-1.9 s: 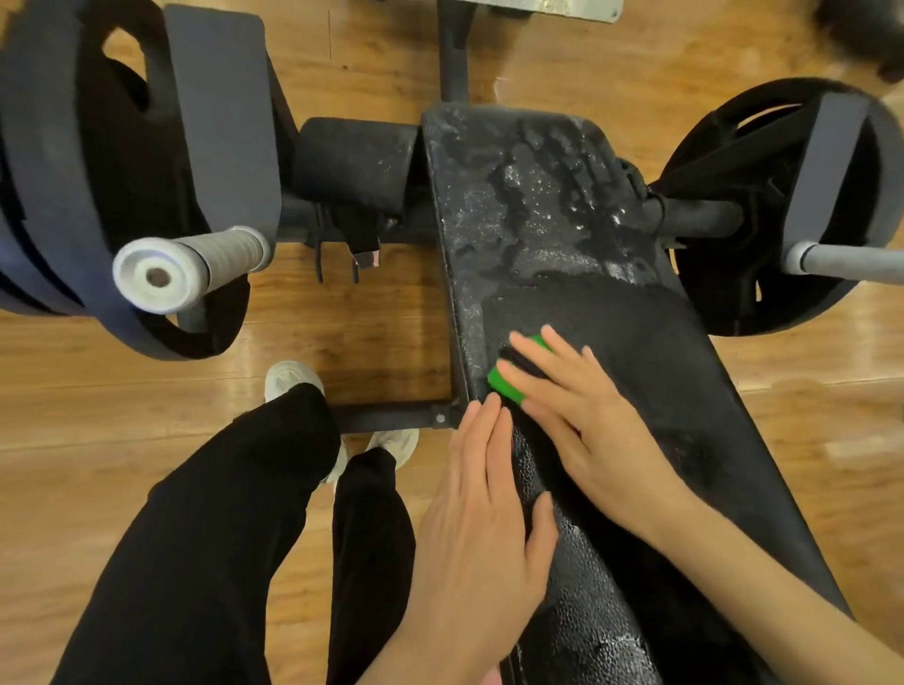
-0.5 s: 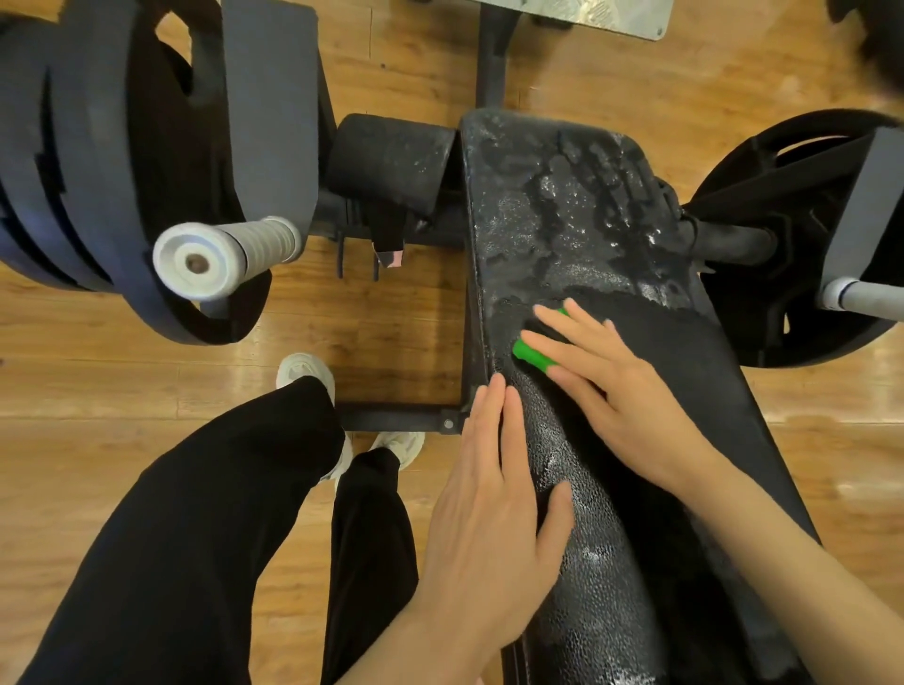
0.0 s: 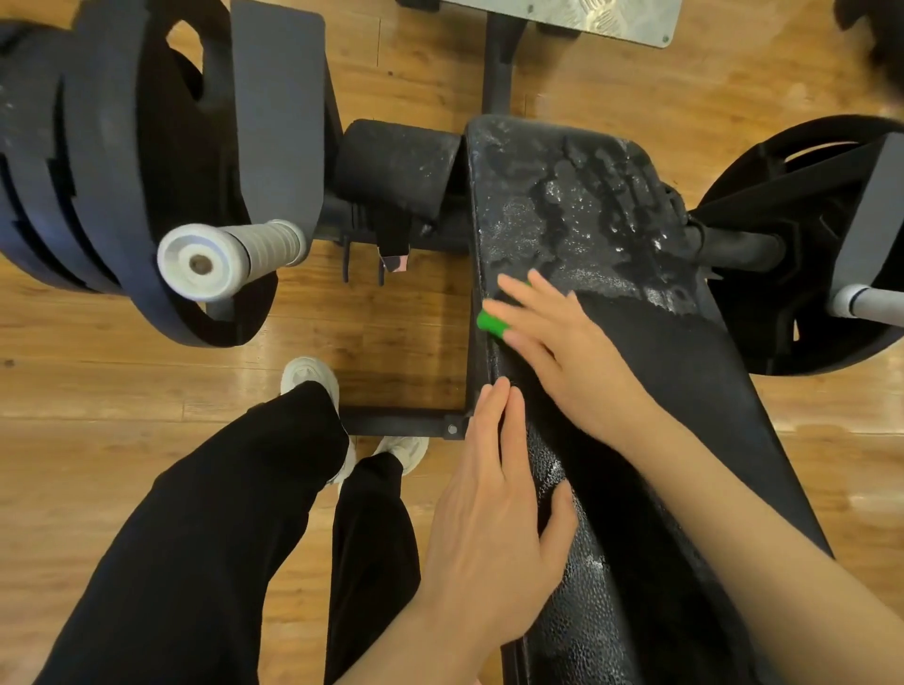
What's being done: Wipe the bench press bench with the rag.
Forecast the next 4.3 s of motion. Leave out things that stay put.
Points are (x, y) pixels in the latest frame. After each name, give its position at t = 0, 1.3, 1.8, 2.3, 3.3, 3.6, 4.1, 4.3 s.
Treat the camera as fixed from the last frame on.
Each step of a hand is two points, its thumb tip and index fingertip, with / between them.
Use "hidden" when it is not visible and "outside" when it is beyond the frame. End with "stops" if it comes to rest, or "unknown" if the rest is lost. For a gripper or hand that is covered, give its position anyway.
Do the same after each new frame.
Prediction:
green and black cleaning sponge: (513, 311) (520, 276) (536, 246) (550, 246) (589, 314) (616, 294) (624, 310) (623, 265)
left hand: (572, 487)/(524, 384) (532, 381)/(499, 306) (536, 377)/(501, 305) (539, 350)/(514, 287) (551, 337)/(542, 269) (584, 320)/(565, 268) stops
right hand: (512, 326)/(485, 297) (519, 296)/(498, 262) (529, 255)/(521, 224) (546, 265)/(536, 231) (574, 333)/(567, 297) (596, 314)/(594, 278) (606, 327)/(598, 299) (607, 278)/(603, 258)

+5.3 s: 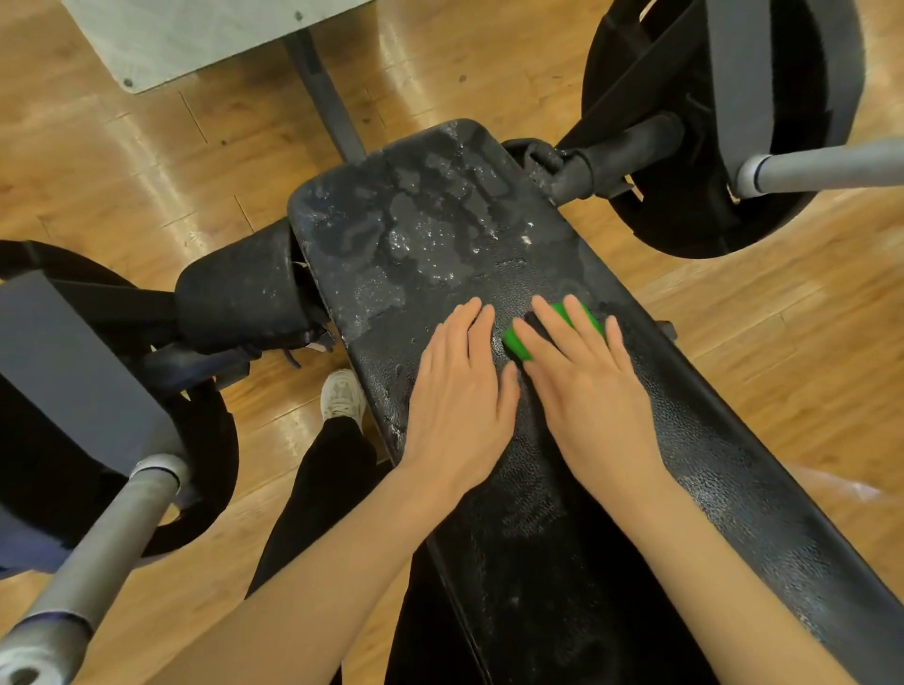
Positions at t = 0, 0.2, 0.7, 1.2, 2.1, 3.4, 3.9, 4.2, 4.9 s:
green and black cleaning sponge: (552, 331) (524, 258) (562, 313) (577, 316) (565, 256) (559, 224) (565, 258) (551, 251) (500, 213)
left hand: (504, 360)/(481, 310) (508, 365)/(483, 314) (509, 363)/(487, 315) (506, 365)/(489, 317) (509, 349)/(500, 308) (506, 350)/(500, 307) (505, 350)/(497, 307) (477, 354)/(472, 313) (466, 357)/(465, 315)
right hand: (535, 362)/(524, 327) (511, 289)/(503, 256) (549, 343)/(537, 306) (562, 342)/(551, 310) (545, 280)/(543, 247) (549, 236)/(550, 204) (548, 287)/(544, 254) (531, 274)/(527, 237) (487, 238)/(483, 207)

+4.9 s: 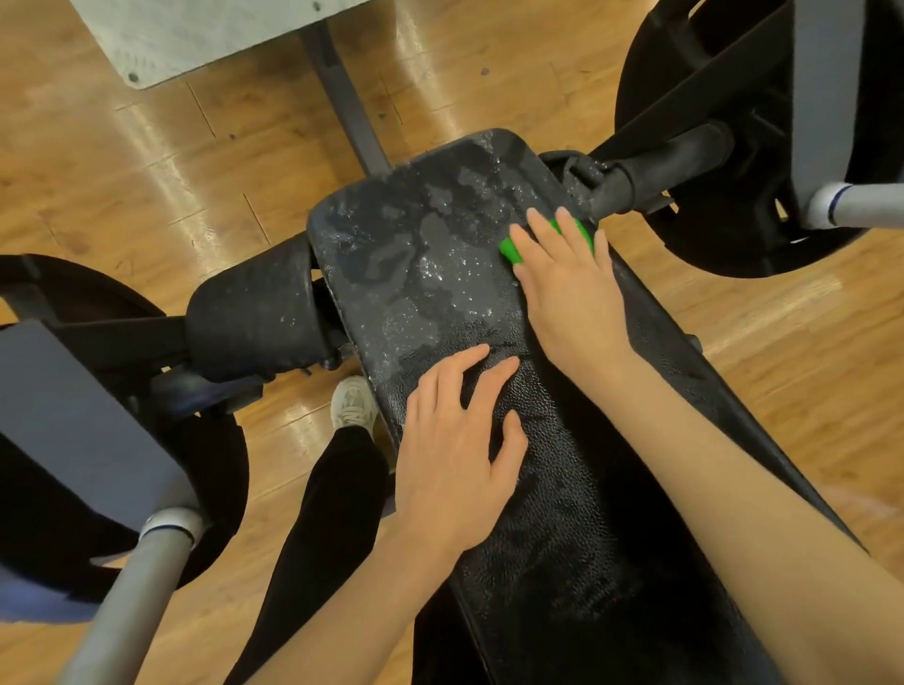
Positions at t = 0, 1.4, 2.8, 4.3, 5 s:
green and black cleaning sponge: (544, 242) (529, 336) (468, 273) (408, 325) (374, 343)
left hand: (509, 409)/(506, 359) (476, 429)/(485, 382) (475, 451)/(476, 397) (447, 464)/(439, 410) (446, 467)/(436, 412)
right hand: (528, 269)/(523, 233) (516, 377)/(498, 336) (458, 296)/(437, 265) (407, 358)/(372, 328) (385, 370)/(335, 365)

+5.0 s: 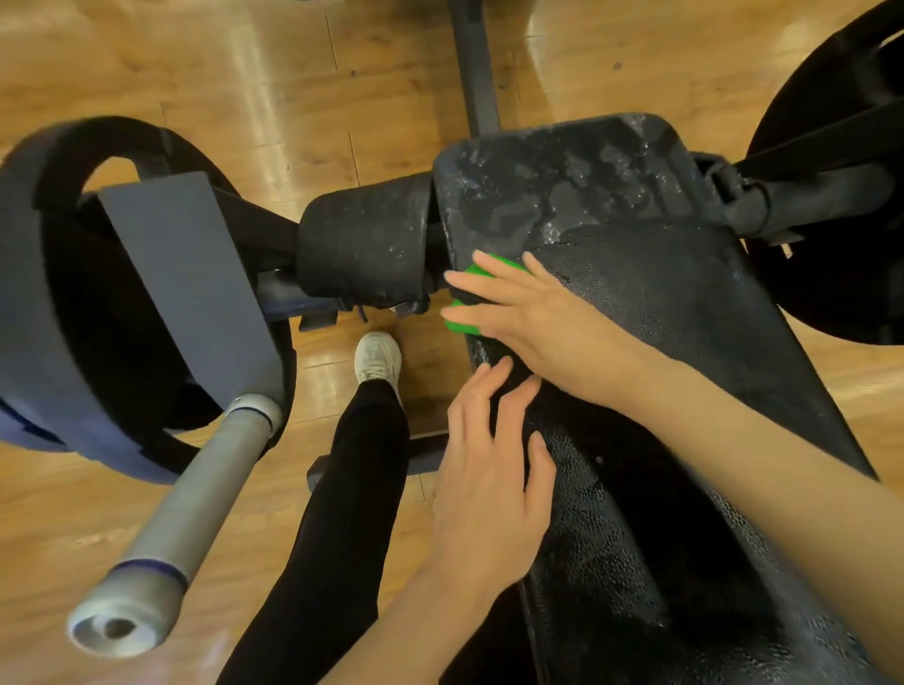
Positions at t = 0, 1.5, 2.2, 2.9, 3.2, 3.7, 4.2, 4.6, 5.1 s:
green and black cleaning sponge: (486, 294) (488, 223) (525, 208) (593, 244) (594, 218) (620, 257) (648, 240) (657, 240) (657, 194)
left hand: (536, 433)/(535, 377) (500, 309)/(465, 278) (505, 266)/(464, 209) (532, 260)/(523, 221) (533, 261)/(528, 222) (542, 262)/(529, 226) (558, 255)/(547, 218) (561, 255)/(549, 218) (575, 249)/(568, 214)
right hand: (488, 323)/(440, 305) (481, 238)/(449, 215) (509, 225)/(491, 191) (577, 272)/(564, 236) (578, 243)/(567, 205) (601, 290)/(592, 249) (628, 262)/(621, 227) (632, 269)/(627, 228) (637, 213)/(629, 179)

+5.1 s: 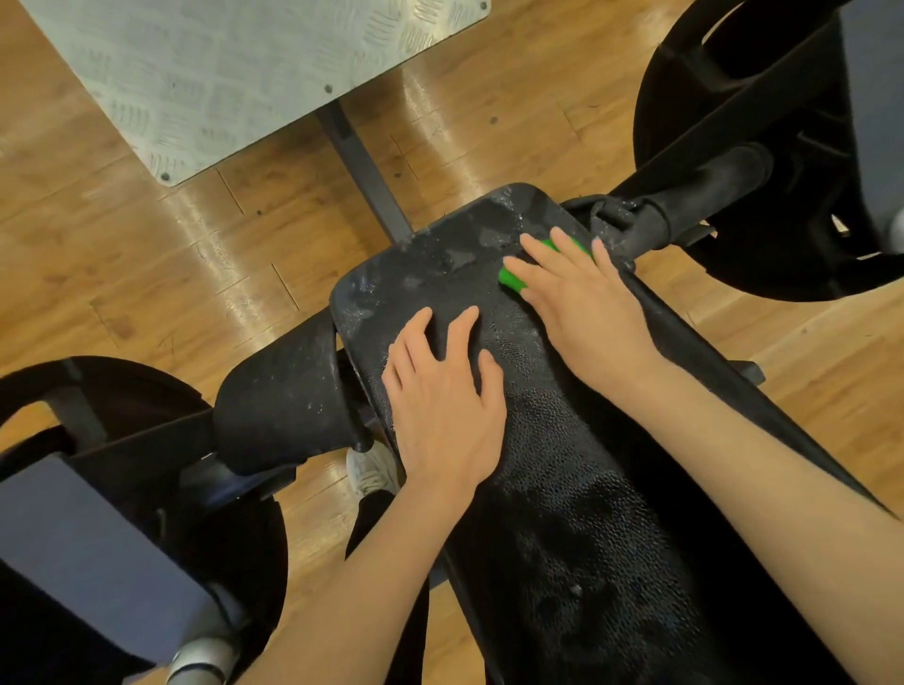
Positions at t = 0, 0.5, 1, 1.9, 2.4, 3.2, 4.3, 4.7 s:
green and black cleaning sponge: (542, 264) (548, 250) (592, 281) (571, 250) (538, 246) (513, 236) (501, 231) (487, 254)
right hand: (530, 289)/(512, 257) (536, 270)/(518, 235) (581, 305)/(564, 268) (562, 275)/(550, 239) (531, 272)/(512, 237) (509, 257)/(492, 230) (495, 256)/(476, 227) (482, 275)/(458, 247)

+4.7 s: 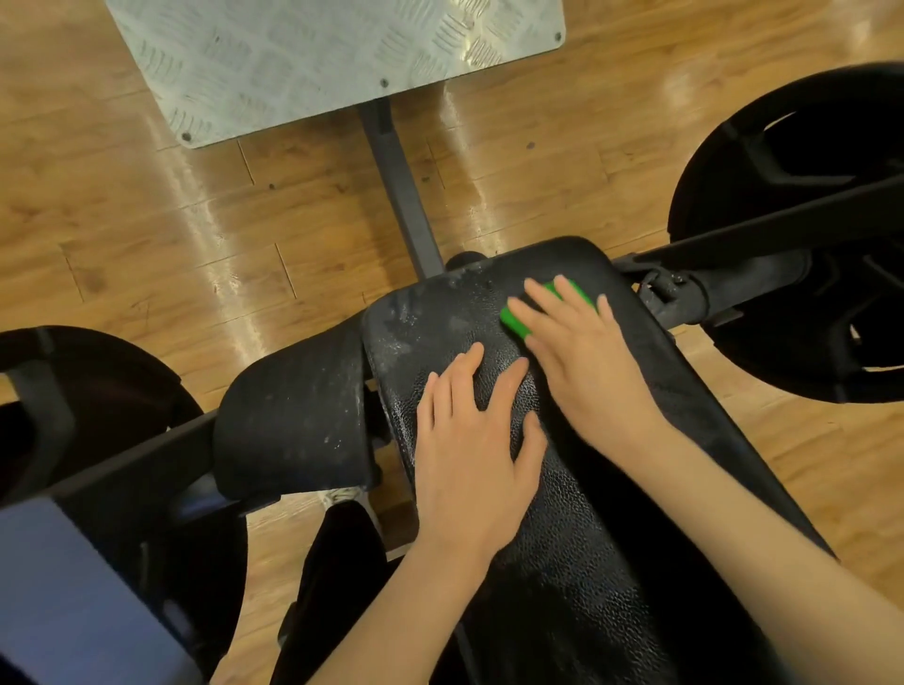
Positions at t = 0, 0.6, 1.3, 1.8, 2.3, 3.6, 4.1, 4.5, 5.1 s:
green and black cleaning sponge: (545, 311) (498, 265) (495, 314) (462, 296) (416, 290) (400, 343) (410, 337) (425, 339) (440, 368)
left hand: (523, 410)/(512, 361) (511, 440)/(495, 382) (510, 443)/(494, 385) (495, 482)/(481, 416) (492, 499)/(468, 430) (492, 523)/(461, 447) (491, 525)/(463, 448) (487, 524)/(461, 448) (408, 496)/(390, 425)
right hand: (535, 332)/(514, 296) (486, 275)/(470, 247) (489, 336)/(463, 299) (457, 312)/(436, 278) (411, 307)/(388, 278) (399, 364)/(365, 333) (403, 357)/(378, 321) (412, 347)/(399, 312) (420, 375)/(413, 349)

